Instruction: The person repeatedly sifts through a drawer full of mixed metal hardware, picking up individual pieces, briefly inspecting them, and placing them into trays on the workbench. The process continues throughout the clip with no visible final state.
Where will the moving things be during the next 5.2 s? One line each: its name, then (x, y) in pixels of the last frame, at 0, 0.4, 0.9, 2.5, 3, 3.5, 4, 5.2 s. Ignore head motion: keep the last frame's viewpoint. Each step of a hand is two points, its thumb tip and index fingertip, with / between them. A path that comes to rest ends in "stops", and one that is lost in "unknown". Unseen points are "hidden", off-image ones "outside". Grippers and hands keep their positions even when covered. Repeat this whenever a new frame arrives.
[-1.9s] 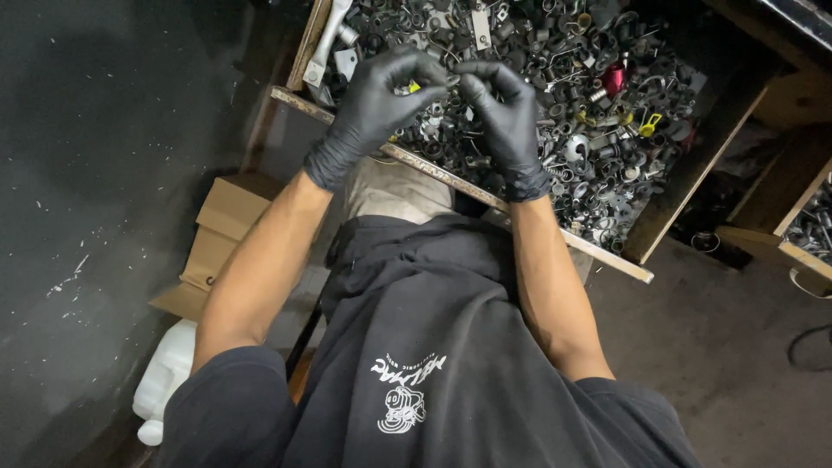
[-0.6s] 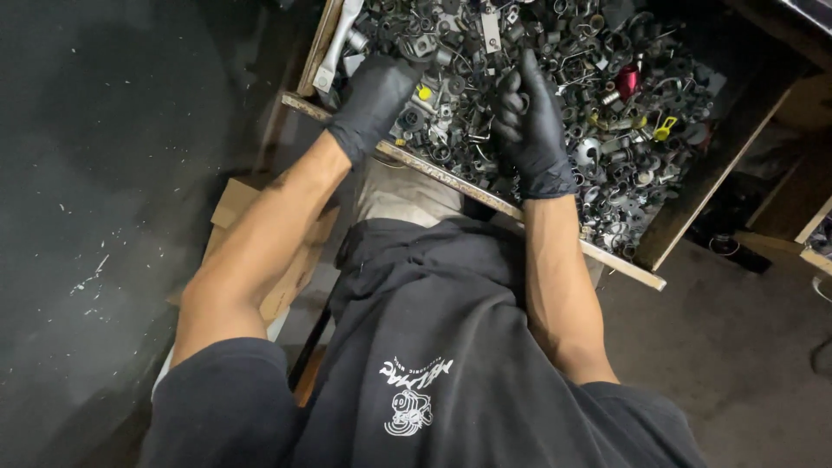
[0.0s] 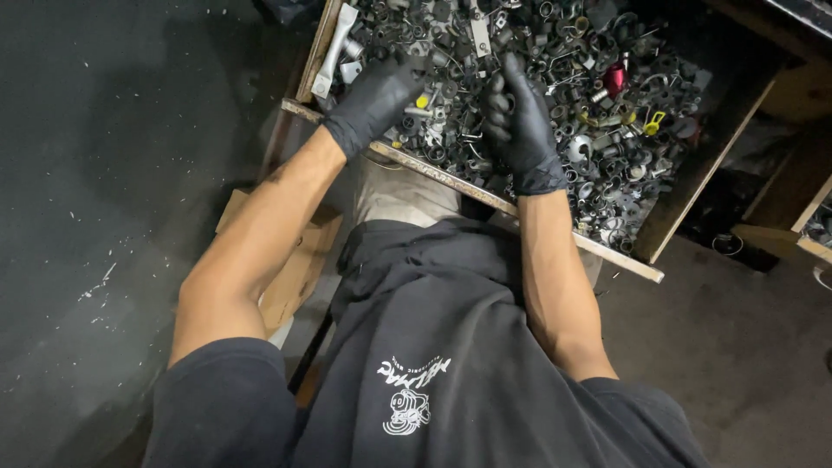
handful of small metal washers and bushings: (501, 104) (501, 105) (501, 105) (504, 96) (504, 87) (509, 95) stops
left hand: (396, 93)/(434, 71) (387, 89)/(427, 84) (418, 90)/(440, 72) (429, 74)/(445, 72) (462, 60)/(453, 54) (384, 106)/(395, 102) (384, 125)/(386, 120) (395, 115)/(391, 119)
right hand: (511, 62)/(500, 87) (511, 65)/(499, 89) (510, 64)/(498, 88) (523, 55)/(503, 73) (530, 49)/(499, 58) (529, 50)/(516, 66) stops

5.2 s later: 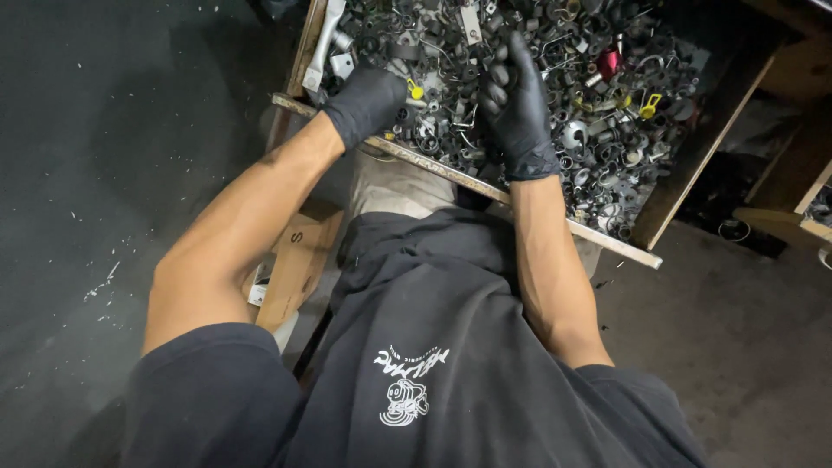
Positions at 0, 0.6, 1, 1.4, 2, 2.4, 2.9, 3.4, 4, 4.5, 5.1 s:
handful of small metal washers and bushings: (501, 85) (500, 83) (497, 86) (451, 92) hidden hidden hidden (451, 97) hidden hidden hidden
yellow plastic clip: (413, 88) (413, 88) (413, 88) (415, 81) (416, 71) (419, 64) (419, 64) (419, 64) (419, 64) (419, 64) (406, 19)
left hand: (389, 107)/(386, 111) (386, 103)/(391, 105) (396, 74)/(398, 91) (448, 76)/(446, 61) (488, 152)/(448, 100) (403, 112)/(420, 112) (365, 84)/(377, 86) (447, 70)/(440, 63) (432, 121)/(372, 113) (433, 135)/(459, 104) (414, 101)/(431, 76)
right hand: (515, 37)/(503, 53) (519, 39)/(502, 54) (512, 40)/(493, 58) (474, 46)/(434, 56) (527, 54)/(512, 67) (549, 57)/(532, 70) (537, 79)/(522, 90) (480, 55)/(448, 64) (515, 34)/(508, 82) (544, 45)/(536, 92) (552, 59)/(541, 101)

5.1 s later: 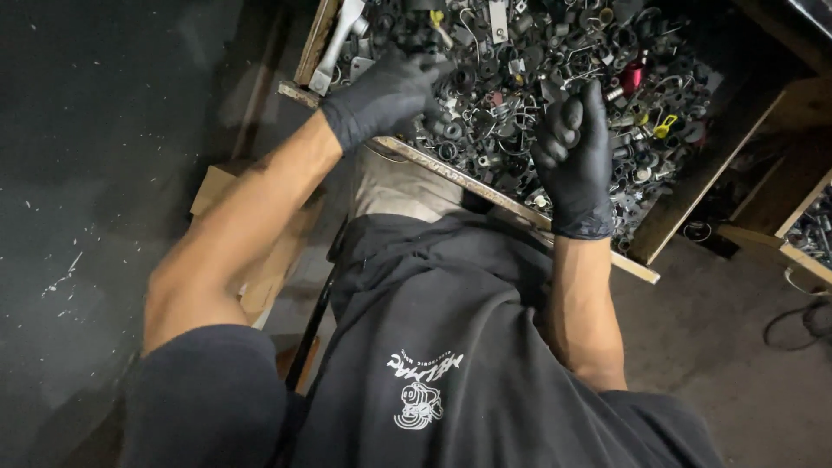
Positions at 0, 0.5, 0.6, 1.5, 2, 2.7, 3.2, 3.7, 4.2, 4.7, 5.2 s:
handful of small metal washers and bushings: hidden hidden hidden (500, 111) (526, 116) (514, 131) (506, 120) (515, 124) (522, 135) (537, 131) (490, 109)
left hand: (431, 104)/(451, 77) (444, 96)/(464, 62) (444, 103)/(458, 83) (504, 94)/(478, 86) (395, 85)/(411, 82) (424, 86)/(429, 87) (443, 75)/(451, 77) (420, 77)/(424, 86) (415, 74)/(424, 83) (419, 91)/(436, 83) (488, 87)/(479, 72)
right hand: (593, 85)/(577, 127) (582, 89)/(566, 128) (585, 91)/(569, 130) (530, 68)/(487, 67) (556, 78)/(539, 93) (540, 101)/(509, 100) (533, 80)/(514, 91) (538, 92)/(521, 109) (545, 104)/(530, 117) (563, 103)/(545, 118) (515, 79)/(492, 87)

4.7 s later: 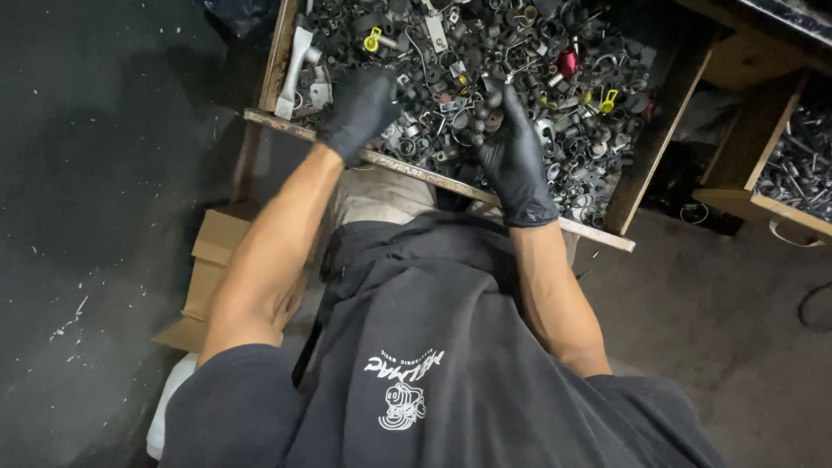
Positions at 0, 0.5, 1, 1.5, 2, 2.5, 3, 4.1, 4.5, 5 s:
handful of small metal washers and bushings: (490, 120) (438, 103) (489, 103) (617, 104) (717, 91) (662, 70) (525, 85) (510, 108) (499, 114) (497, 117)
yellow plastic clip: (372, 39) (372, 39) (372, 39) (372, 39) (372, 39) (372, 39) (372, 39) outside stops
flat silver metal bracket: (435, 32) (435, 32) (435, 32) (435, 32) (435, 32) (435, 32) (435, 32) (447, 4) stops
left hand: (383, 105)/(397, 96) (432, 83)/(422, 72) (394, 119)/(392, 117) outside outside (596, 24)/(599, 16) (469, 110)/(439, 62) (453, 41)/(436, 65) outside outside
right hand: (508, 90)/(494, 106) (455, 72)/(437, 83) (505, 68)/(491, 89) (659, 52)/(633, 76) (755, 62)/(724, 89) (710, 23)/(675, 44) (551, 30)/(537, 82) (527, 66)/(522, 107) (514, 76)/(510, 117) (506, 77)/(504, 114)

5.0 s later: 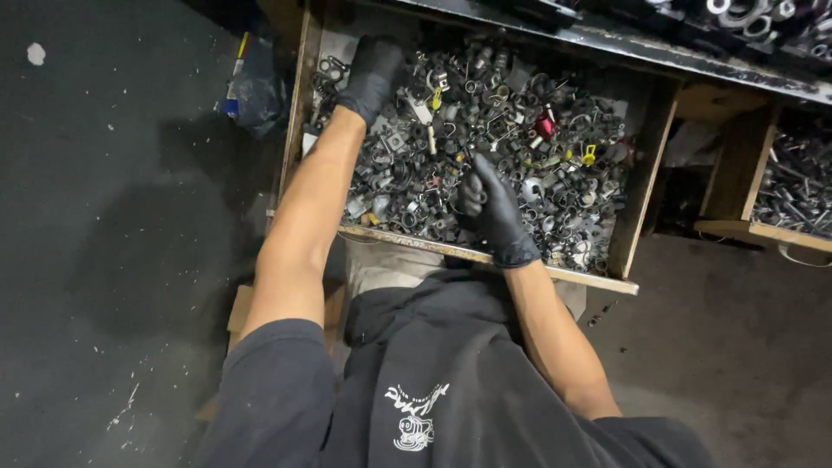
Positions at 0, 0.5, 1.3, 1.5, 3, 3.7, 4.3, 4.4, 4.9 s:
handful of small metal washers and bushings: (476, 192) (478, 182) (458, 163) (459, 159) (459, 155) (453, 159) (459, 156) stops
left hand: (407, 76)/(409, 63) (398, 62)/(402, 72) (387, 60)/(400, 57) (386, 89)/(386, 71) (414, 57)/(412, 63) (461, 137)/(454, 131) (394, 49)/(393, 53) (401, 52)/(395, 53) (417, 76)/(413, 63)
right hand: (478, 158)/(481, 190) (494, 148)/(469, 160) (470, 134)/(457, 144) (469, 134)/(457, 144) (478, 127)/(461, 139) (477, 123)/(446, 125) (478, 130)/(462, 140) (477, 130)/(462, 141) (482, 129)/(454, 130)

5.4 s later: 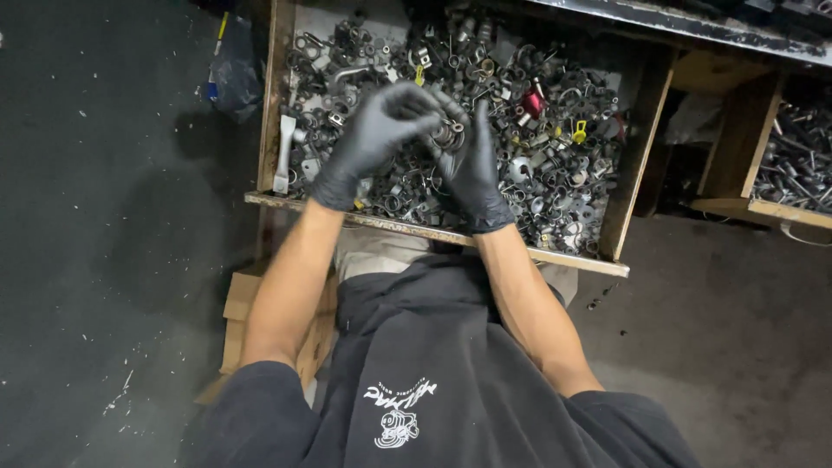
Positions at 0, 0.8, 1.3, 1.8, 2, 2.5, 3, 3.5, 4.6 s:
left hand: (441, 122)/(437, 107) (377, 52)/(390, 33) (381, 39)/(392, 27) (389, 54)/(390, 53) (402, 87)/(406, 83) (432, 131)/(451, 115) (412, 139)/(409, 112) (341, 26)/(340, 41) (395, 92)/(338, 42)
right hand: (486, 100)/(435, 90) (467, 109)/(461, 136) (465, 109)/(458, 136) (465, 108)/(455, 131) (464, 107)/(438, 113) (464, 104)/(436, 104) (482, 102)/(454, 114) (475, 106)/(470, 144) (461, 107)/(459, 133)

